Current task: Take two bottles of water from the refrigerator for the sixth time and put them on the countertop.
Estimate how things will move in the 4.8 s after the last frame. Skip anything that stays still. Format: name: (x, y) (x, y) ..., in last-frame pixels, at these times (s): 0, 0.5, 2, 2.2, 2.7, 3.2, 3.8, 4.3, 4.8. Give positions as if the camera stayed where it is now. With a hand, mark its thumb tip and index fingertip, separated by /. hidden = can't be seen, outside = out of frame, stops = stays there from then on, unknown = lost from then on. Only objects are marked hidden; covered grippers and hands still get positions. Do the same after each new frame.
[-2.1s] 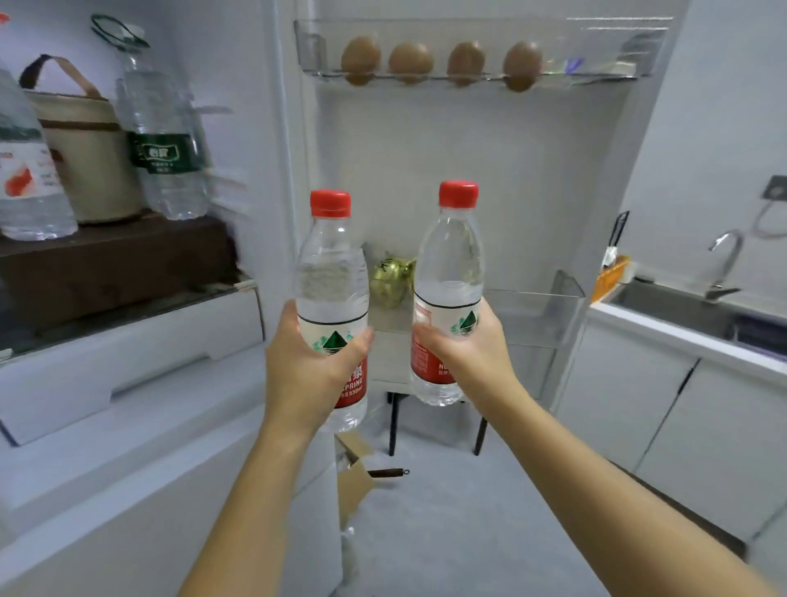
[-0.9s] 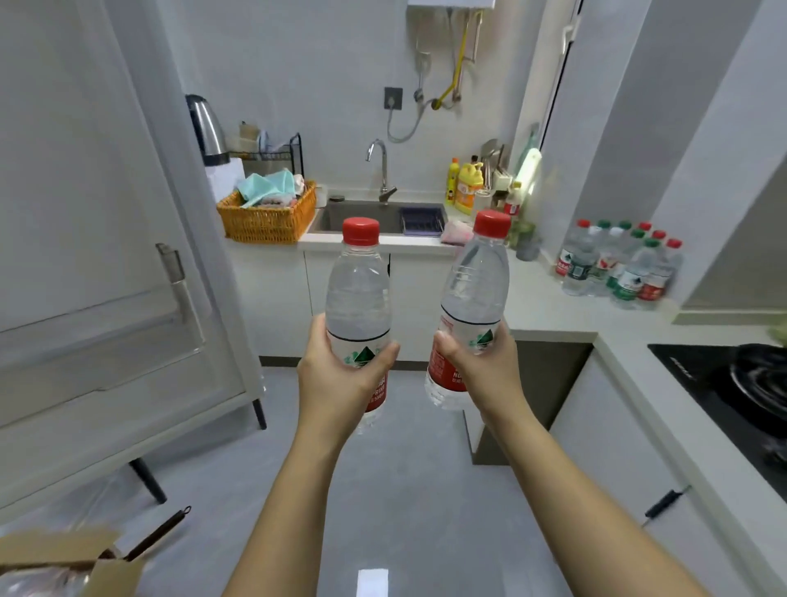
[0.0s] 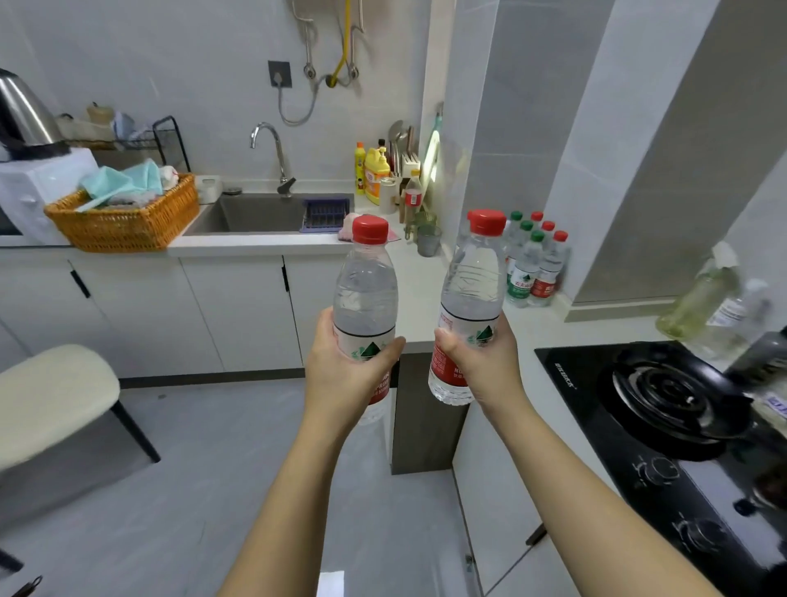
small red-capped water bottle: (365, 318) (386, 266) (447, 303) (443, 313) (469, 304) (477, 307) (481, 305) (484, 302) (488, 303)
small red-capped water bottle: (470, 308) (454, 249) (495, 281) (495, 285) (500, 275) (505, 273) (507, 267) stops
left hand: (402, 343)/(364, 311) (406, 262)/(381, 240) (464, 288)/(449, 277) (458, 301)/(447, 283) (473, 298)/(470, 284) (479, 300)/(464, 294) (486, 298)/(461, 279) (480, 294)/(457, 258) (478, 296)/(457, 261)
right hand: (435, 332)/(457, 298) (426, 265)/(446, 245) (479, 303)/(491, 296) (477, 309)/(490, 302) (479, 296)/(494, 294) (489, 301)/(506, 299) (495, 300)/(504, 300) (479, 303)/(499, 301) (478, 302)/(499, 301)

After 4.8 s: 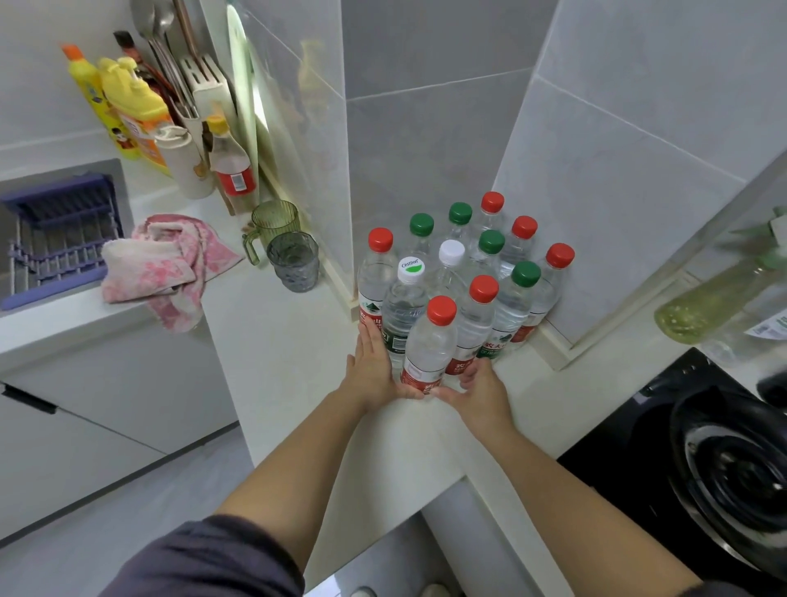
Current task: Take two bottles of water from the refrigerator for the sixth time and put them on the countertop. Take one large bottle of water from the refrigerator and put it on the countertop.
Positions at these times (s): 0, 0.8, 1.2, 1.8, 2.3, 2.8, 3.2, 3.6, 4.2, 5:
small red-capped water bottle: (429, 347) (405, 324) (405, 324) (405, 324) hidden hidden hidden hidden hidden hidden
left hand: (432, 395)/(368, 315) (430, 523)/(344, 459) outside unknown
right hand: (430, 393)/(464, 379) (478, 492)/(500, 417) outside/(445, 572) unknown

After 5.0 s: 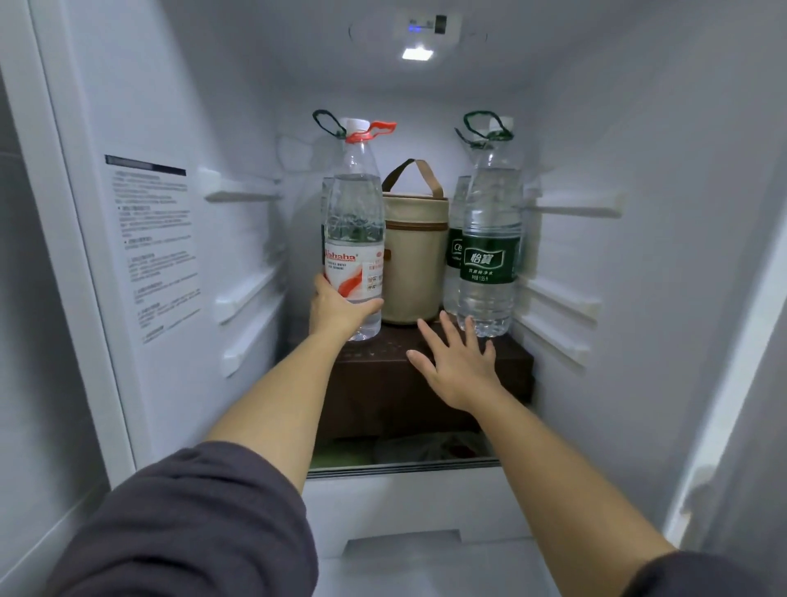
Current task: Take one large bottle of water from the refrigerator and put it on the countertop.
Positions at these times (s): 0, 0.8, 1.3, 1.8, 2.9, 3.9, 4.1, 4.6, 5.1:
large water bottle with red-and-white label and red handle: (354, 240) (358, 251) (375, 248) (440, 273) (667, 351) hidden hidden hidden hidden
left hand: (382, 302)/(332, 277) (386, 317)/(337, 294) (388, 322)/(347, 287) (360, 283)/(344, 278) (413, 379)/(487, 363) unknown
right hand: (410, 348)/(420, 318) (380, 190)/(428, 186) (350, 183)/(395, 160) (491, 185)/(504, 181) unknown

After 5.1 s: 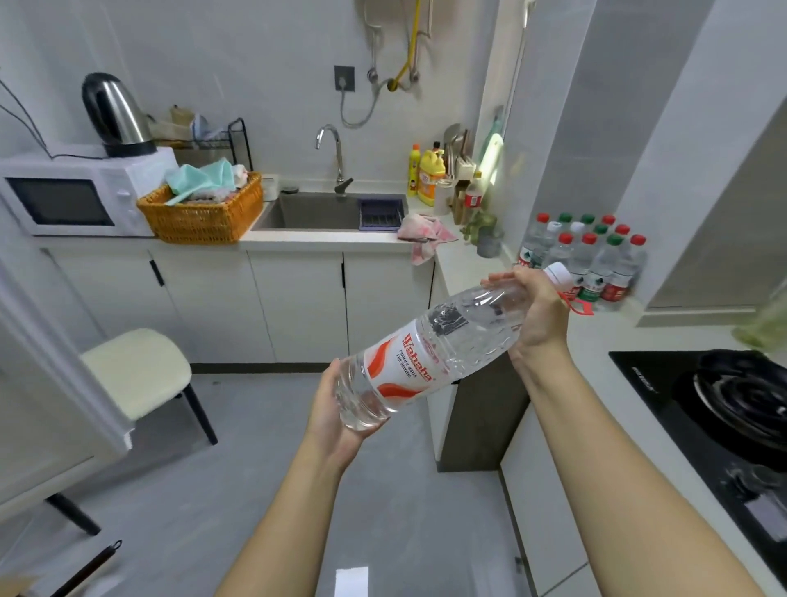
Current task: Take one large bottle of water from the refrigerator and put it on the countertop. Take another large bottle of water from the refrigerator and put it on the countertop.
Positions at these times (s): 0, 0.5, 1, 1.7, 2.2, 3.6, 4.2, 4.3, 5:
large water bottle with red-and-white label and red handle: (440, 347) (533, 313) (538, 261) (577, 272) (610, 265) (637, 256) (633, 257) (633, 257) hidden
left hand: (344, 361)/(372, 360) (440, 329)/(460, 334) (483, 279)/(496, 290) (552, 319)/(550, 306) (603, 311)/(589, 302) (588, 297)/(573, 279) (494, 267)/(478, 237) (475, 272)/(456, 241) (221, 443)/(152, 412)
right hand: (509, 270)/(495, 278) (586, 260)/(574, 267) (581, 232)/(576, 236) (594, 244)/(600, 250) (625, 237)/(630, 240) (627, 267)/(669, 256) (526, 259)/(545, 232) (509, 263)/(523, 234) (276, 393)/(265, 331)

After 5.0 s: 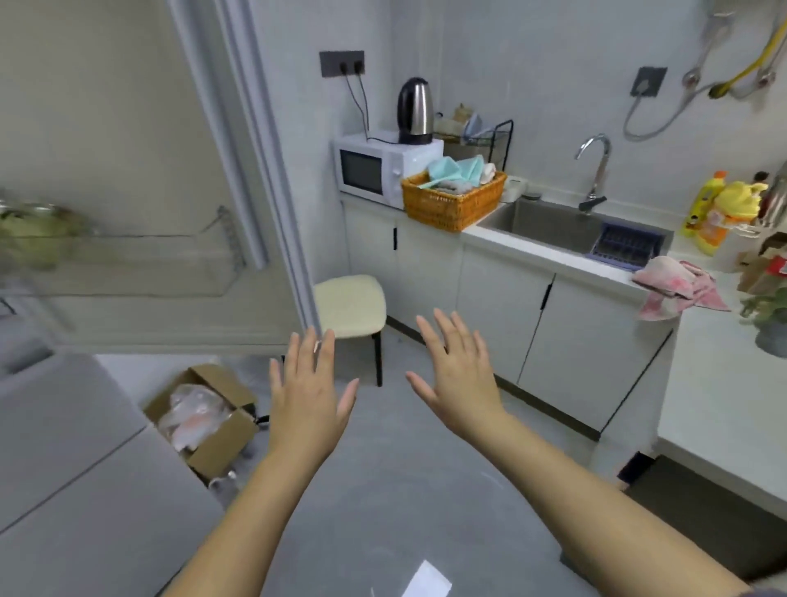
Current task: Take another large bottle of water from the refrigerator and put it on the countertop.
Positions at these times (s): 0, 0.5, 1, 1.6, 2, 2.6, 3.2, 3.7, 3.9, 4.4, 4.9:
left hand: (353, 382)/(325, 334) outside outside outside outside outside outside outside outside outside outside
right hand: (407, 369)/(422, 314) (32, 422)/(73, 367) outside outside outside outside outside outside outside outside outside

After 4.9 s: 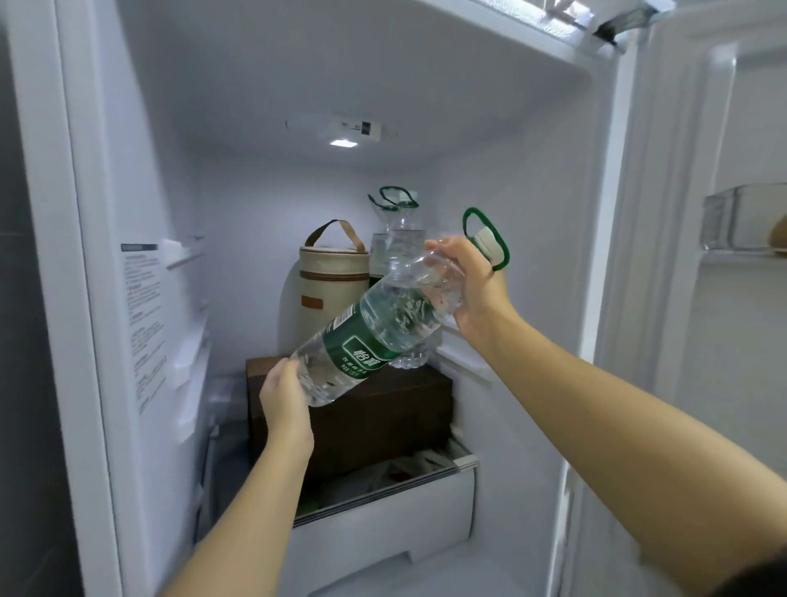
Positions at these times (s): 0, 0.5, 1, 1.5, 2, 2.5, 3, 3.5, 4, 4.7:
large water bottle with green label and green handle: (387, 322) (474, 353) (775, 453) hidden hidden hidden hidden hidden hidden hidden
left hand: (297, 366)/(299, 358) (336, 388)/(370, 370) (443, 446)/(483, 429) outside outside unknown
right hand: (433, 250)/(436, 250) (548, 255)/(530, 257) outside unknown

